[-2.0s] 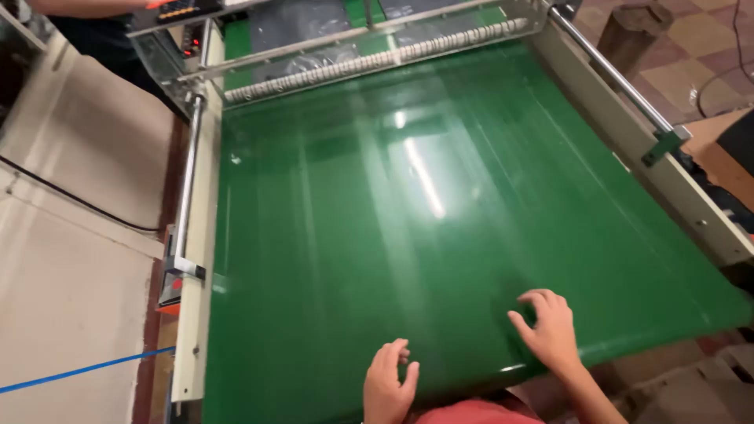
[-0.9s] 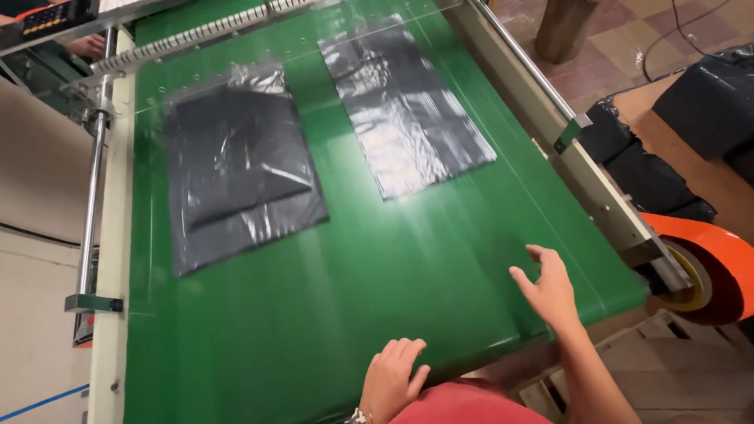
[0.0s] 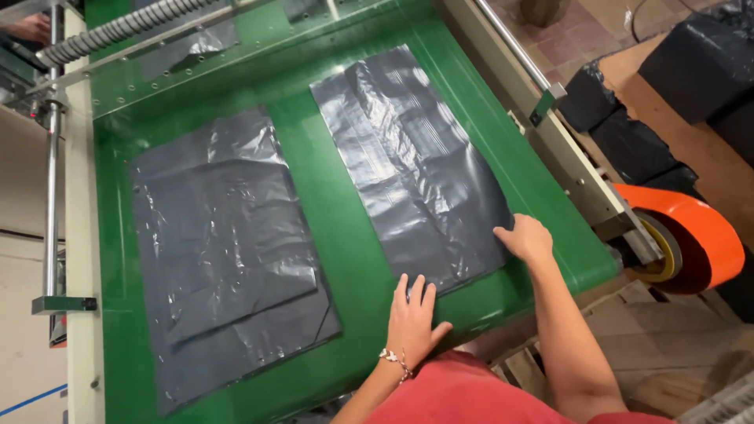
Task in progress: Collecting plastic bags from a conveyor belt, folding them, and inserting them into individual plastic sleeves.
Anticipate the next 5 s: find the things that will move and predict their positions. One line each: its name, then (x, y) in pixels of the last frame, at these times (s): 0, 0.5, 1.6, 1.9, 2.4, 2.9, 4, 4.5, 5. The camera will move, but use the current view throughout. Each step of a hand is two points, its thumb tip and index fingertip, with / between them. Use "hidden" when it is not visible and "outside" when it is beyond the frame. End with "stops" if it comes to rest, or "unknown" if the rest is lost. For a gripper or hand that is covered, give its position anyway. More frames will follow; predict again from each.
stack of dark gray plastic bags: (412, 171) (405, 185) (403, 209) (401, 206) (399, 202) (403, 221) (407, 241) (408, 242) (412, 261)
left hand: (449, 324)/(431, 285) (396, 302)/(392, 293) (344, 224)/(338, 223) (340, 222)/(322, 206) (411, 237)/(400, 216) (333, 213)/(363, 204) (405, 266)/(380, 231) (377, 283)/(370, 280) (423, 335)/(406, 301)
right hand: (495, 229)/(514, 225) (518, 247)/(495, 219) (432, 156)/(441, 153) (421, 155)/(423, 126) (416, 164)/(432, 136) (428, 184)/(416, 174) (398, 245)/(405, 208) (437, 275)/(432, 236) (461, 285)/(448, 258)

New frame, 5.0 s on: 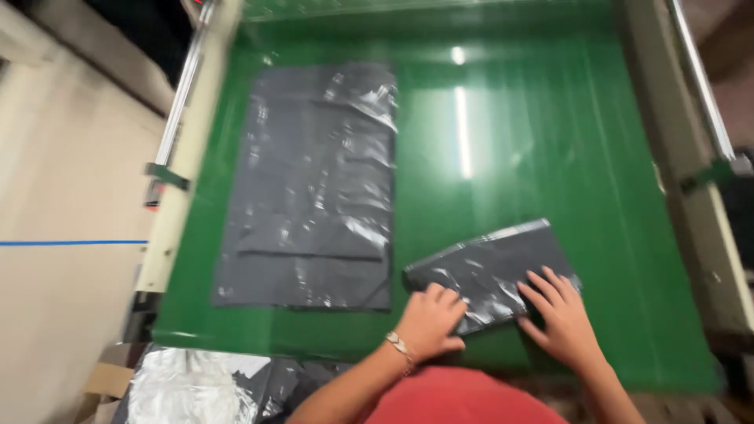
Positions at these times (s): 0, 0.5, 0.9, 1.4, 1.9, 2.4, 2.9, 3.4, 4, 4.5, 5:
stack of dark gray plastic bags: (492, 277) (487, 276) (486, 271) (493, 271) (492, 232) (489, 228) (485, 212) (481, 218) (496, 209) (506, 206) (510, 207)
dark gray plastic bag: hidden hidden hidden hidden hidden hidden (496, 273) (546, 290) (513, 362) outside (158, 304)
left hand: (462, 348)/(459, 308) (462, 329)/(462, 304) (476, 326)/(465, 290) (460, 293)/(461, 295) (414, 170)/(418, 153) (458, 224)/(450, 200) (463, 268)/(456, 270) (486, 311)/(487, 299) (445, 367)/(438, 354) (302, 294)/(301, 262) unknown
right hand: (521, 319)/(520, 286) (554, 300)/(545, 262) (549, 282)/(538, 259) (541, 266)/(548, 253) (538, 162)/(547, 154) (514, 217)/(521, 197) (536, 305)/(530, 244) (534, 265)/(527, 243) (550, 268)/(525, 251) (552, 280)/(533, 242) (298, 299)/(302, 243)

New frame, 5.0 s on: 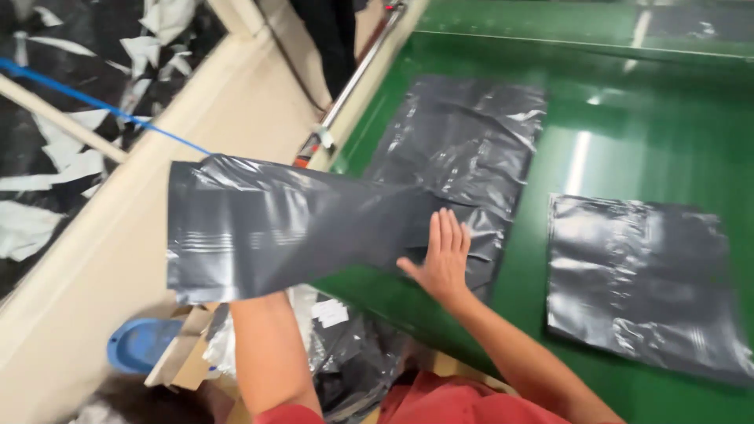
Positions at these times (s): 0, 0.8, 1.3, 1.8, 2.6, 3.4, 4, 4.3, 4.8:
dark gray plastic bag: (306, 226) (359, 244) (513, 295) (501, 315) (531, 310) (448, 292) (377, 245) (342, 236) (230, 268)
dark gray plastic bag: hidden (423, 283) (544, 319) (524, 337) (622, 346) (631, 309) (507, 266) stops
right hand: (405, 268)/(435, 217) (513, 251)/(533, 271) (671, 289)/(679, 285) unknown

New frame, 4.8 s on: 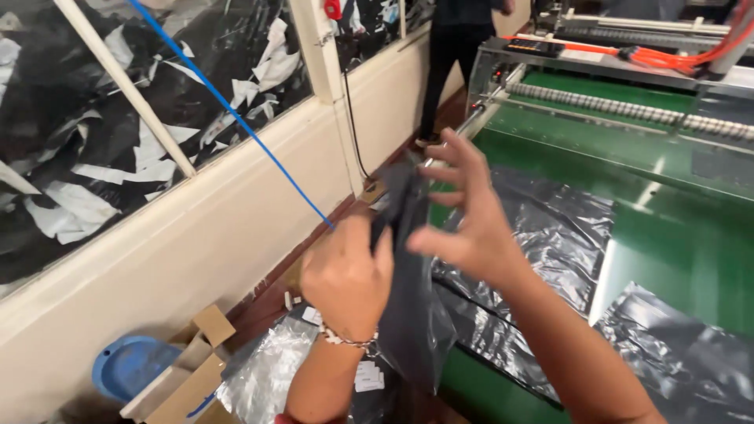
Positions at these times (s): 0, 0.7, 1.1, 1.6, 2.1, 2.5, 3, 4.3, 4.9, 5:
dark gray plastic bag: (410, 283) (352, 230) (344, 237) (368, 257) (393, 267) (491, 283) outside (717, 412) (686, 405) (693, 407)
left hand: (389, 231)/(367, 226) (247, 181)/(258, 205) (263, 186)/(268, 218) (303, 210)/(291, 230) (334, 207)/(304, 236) (455, 234)/(425, 213) (591, 404)/(601, 409) (697, 376)/(699, 385) (676, 407)/(652, 383) (660, 364)/(646, 346)
right hand: (414, 230)/(450, 133) (455, 131)/(454, 119) (432, 162)/(438, 115) (409, 206)/(428, 209) (438, 216)/(461, 217) (565, 264)/(576, 261) outside outside outside outside

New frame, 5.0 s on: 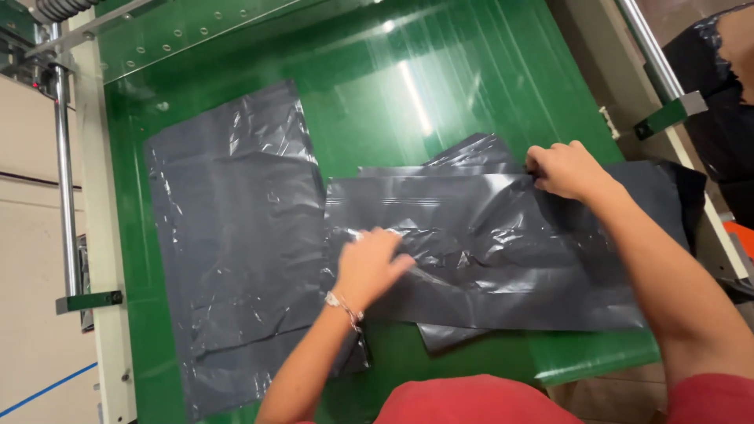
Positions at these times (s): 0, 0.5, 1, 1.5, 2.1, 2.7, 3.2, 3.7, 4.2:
stack of dark gray plastic bags: (469, 241) (469, 241) (469, 241) (469, 241) (469, 241) (469, 241) (469, 241) (486, 264) (472, 257)
dark gray plastic bag: (459, 250) (488, 239) (489, 243) (485, 244) (481, 244) (452, 359) (525, 340) (502, 286) (480, 270)
dark gray plastic bag: (613, 241) (613, 241) (613, 241) (613, 241) (574, 239) (538, 374) (539, 349) (515, 290) hidden
left hand: (411, 262)/(397, 246) (370, 209)/(350, 209) (354, 250)/(349, 257) (366, 232)/(347, 234) (364, 239)/(352, 234) (381, 279)/(388, 248) (428, 220)/(417, 225) (448, 187)/(432, 177) (426, 220)/(401, 177)
right hand: (538, 188)/(535, 167) (582, 179)/(555, 174) (585, 178)/(569, 182) (538, 183)/(544, 172) (519, 200)/(529, 182) outside/(520, 409) (622, 373)/(631, 337) (573, 317)/(597, 303) (477, 182)/(511, 158)

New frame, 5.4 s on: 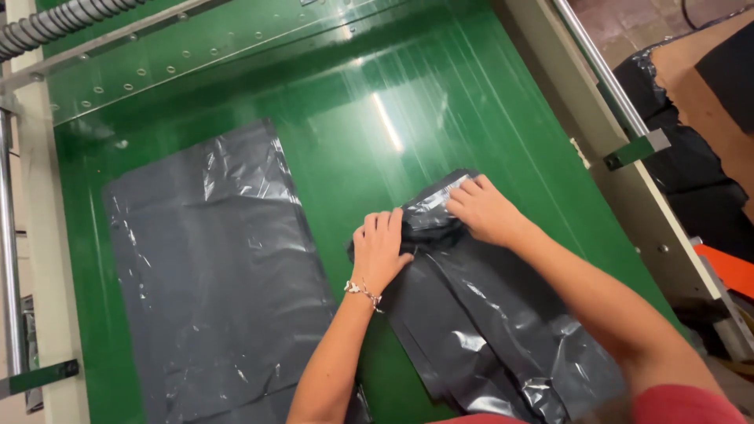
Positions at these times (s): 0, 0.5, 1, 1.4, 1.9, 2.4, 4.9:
stack of dark gray plastic bags: (483, 300) (481, 298) (477, 294) (478, 298) (477, 300) (471, 296) outside
left hand: (409, 260)/(399, 214) (411, 251)/(404, 235) (413, 251)/(409, 238) (406, 251)/(394, 224) (394, 253)/(376, 227) (392, 251)/(388, 237) unknown
right hand: (466, 218)/(453, 207) (460, 231)/(448, 201) (453, 224)/(437, 199) (457, 229)/(449, 216) (440, 226)/(429, 210) (433, 225)/(422, 211) unknown

